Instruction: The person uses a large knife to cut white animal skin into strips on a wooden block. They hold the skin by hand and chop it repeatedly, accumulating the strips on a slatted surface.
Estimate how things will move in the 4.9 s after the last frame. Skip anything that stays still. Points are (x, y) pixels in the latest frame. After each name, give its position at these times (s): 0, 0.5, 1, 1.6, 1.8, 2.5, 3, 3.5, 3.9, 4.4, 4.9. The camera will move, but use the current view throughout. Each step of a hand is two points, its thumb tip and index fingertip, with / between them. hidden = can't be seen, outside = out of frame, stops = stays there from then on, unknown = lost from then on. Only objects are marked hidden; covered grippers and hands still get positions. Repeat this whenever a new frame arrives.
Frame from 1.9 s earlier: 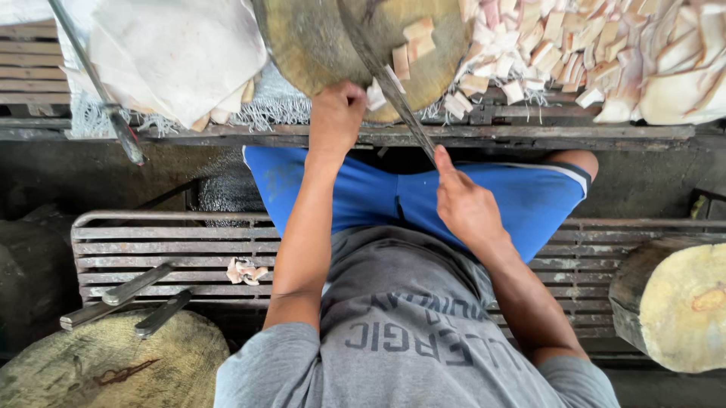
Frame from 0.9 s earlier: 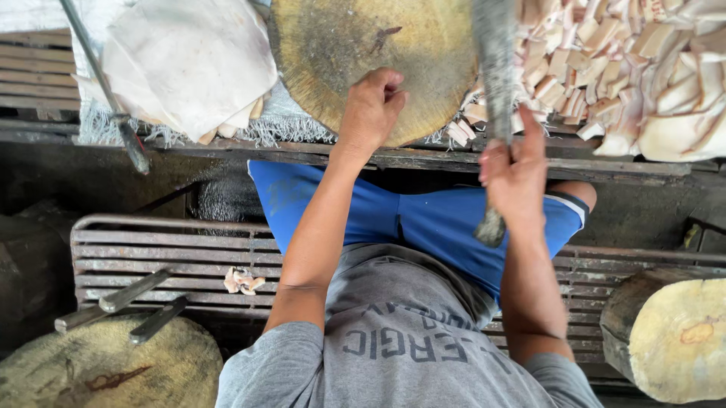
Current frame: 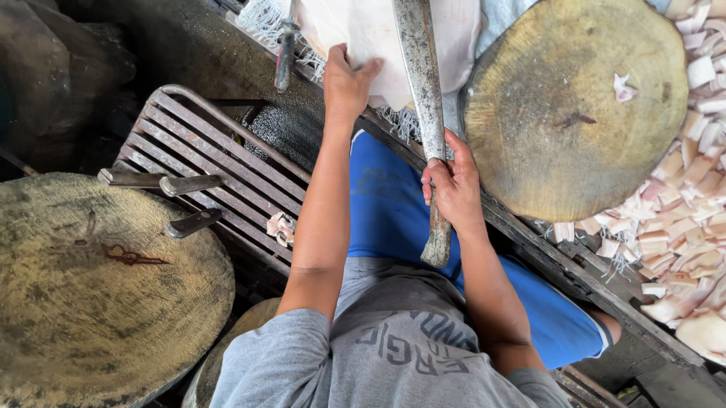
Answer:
large machete knife: (427, 96) (476, 115) (675, 247) (598, 227) (587, 223) (568, 217) outside (562, 242) (560, 204) outside (560, 197)
white skin sheet: (386, 40) (404, 40) (630, 174) (587, 185) (568, 179) (560, 186) (570, 196) (564, 204) (562, 213) (565, 208) (663, 245)
left hand: (378, 61)/(358, 51) (389, 25)/(386, 9) (528, 110)/(517, 73) (551, 208)/(537, 166) (517, 191)/(509, 149) (516, 205)/(499, 155) (519, 202)/(500, 151) (495, 201)/(492, 165) (490, 229)/(490, 191) (493, 227)/(494, 199) (464, 206)/(473, 174)
right hand: (429, 161)/(439, 127) (474, 182)/(495, 145) (612, 297)/(658, 275) (568, 302)/(598, 279) (566, 301)/(599, 278) (552, 298)/(582, 272) (642, 342)/(679, 334) (562, 321)/(583, 294) (547, 277)/(576, 253) (678, 354)/outside (550, 275)/(576, 246)

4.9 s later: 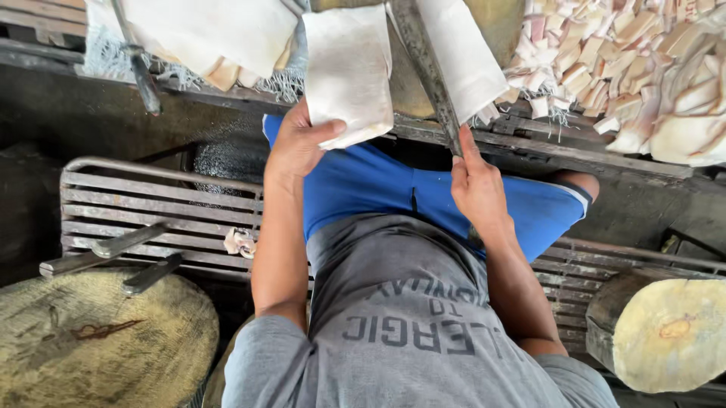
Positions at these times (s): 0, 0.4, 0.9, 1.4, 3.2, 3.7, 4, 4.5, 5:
large machete knife: (431, 79) (509, 69) (458, 86) (542, 96) (527, 94) (536, 96) (477, 110) (527, 97) (474, 79)
white skin sheet: (463, 59) (463, 59) (463, 59) (465, 44) hidden outside (432, 21) (429, 66) (425, 69)
rectangular white skin piece: (348, 75) (348, 74) (346, 21) hidden (320, 16) stops
left hand: (343, 124)/(342, 90) (341, 126)/(339, 92) (346, 55)/outside (433, 28)/outside unknown
right hand: (457, 160)/(465, 121) (487, 142)/(528, 108) (466, 172)/(482, 132) (513, 174)/(540, 141) (505, 183)/(531, 150) (510, 184)/(536, 153) (490, 187)/(503, 155) (511, 186)/(535, 152) (486, 163)/(499, 122)

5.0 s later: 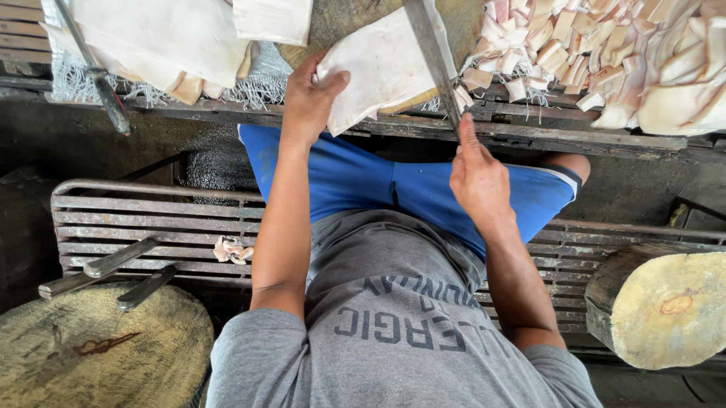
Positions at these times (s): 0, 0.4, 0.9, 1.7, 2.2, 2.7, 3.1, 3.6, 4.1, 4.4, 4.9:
large machete knife: (439, 70) (541, 69) (448, 70) (529, 79) (413, 60) (505, 73) (434, 77) (468, 74) (420, 74) (633, 160) (433, 70)
white skin sheet: (383, 66) (391, 62) (379, 68) (385, 65) (395, 100) (364, 84) (353, 84) (395, 63) (387, 68) (393, 65) (381, 60)
left hand: (344, 75)/(336, 54) (346, 77)/(334, 52) (346, 76)/(337, 55) (346, 74)/(336, 52) (367, 126)/(371, 109) (342, 98)/(333, 88) (337, 86)/(323, 71) (373, 63)/(364, 45) (372, 70)/(359, 52) (372, 68)/(359, 49) (368, 59)/(350, 34)
right hand: (462, 155)/(468, 112) (492, 135)/(511, 102) (465, 156)/(474, 117) (480, 156)/(499, 129) (434, 135)/(442, 96) (487, 144)/(517, 113) (458, 158)/(466, 120) (475, 154)/(492, 115) (449, 159)/(455, 119) (534, 173)/(597, 164) (454, 149)/(460, 106)

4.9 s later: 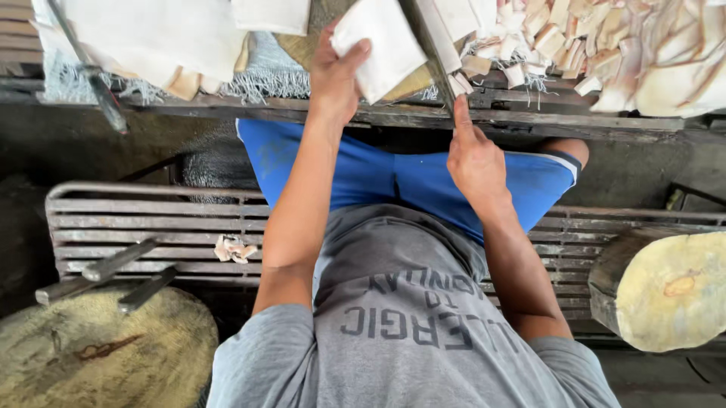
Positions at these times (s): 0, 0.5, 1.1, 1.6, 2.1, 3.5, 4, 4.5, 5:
large machete knife: (436, 57) (464, 55) (644, 82) (460, 60) (489, 65) (553, 71) (523, 63) (543, 77) (498, 79)
white skin sheet: (381, 48) (402, 45) (404, 42) (394, 45) (367, 41) (359, 47) stops
bunch of white skin strips: (463, 20) (463, 20) (463, 20) (463, 20) (463, 20) (474, 32) (479, 43) (467, 49) hidden
left hand: (369, 45)/(350, 19) (380, 33)/(368, 17) (376, 28)/(363, 26) (391, 37)/(374, 19) (351, 41)/(341, 19) (432, 7)/outside (429, 17)/(477, 4) (427, 46)/(467, 18) outside
right hand: (457, 138)/(464, 94) (469, 134)/(487, 93) (507, 137)/(532, 97) (473, 141)/(489, 98) (484, 158)/(506, 120) (512, 158)/(549, 126) (493, 152)/(526, 114) (504, 161)/(536, 130) (479, 173)/(505, 137)

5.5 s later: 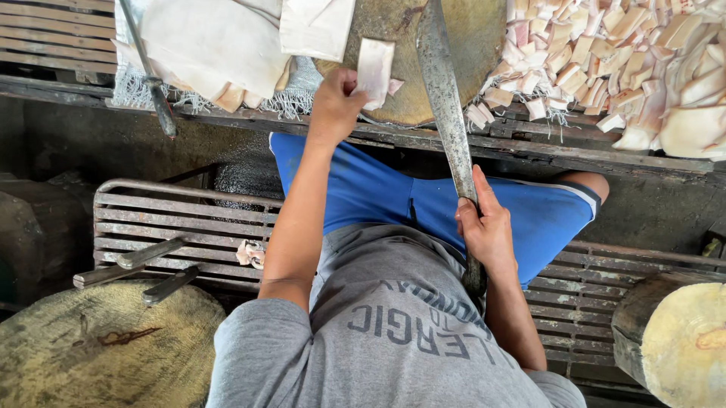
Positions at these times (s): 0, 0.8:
large machete knife: (450, 125) (410, 130)
white skin sheet: (373, 73) (327, 58)
left hand: (364, 93)/(355, 80) (312, 76)/(308, 77)
right hand: (463, 203)/(476, 166) (449, 213)/(454, 176)

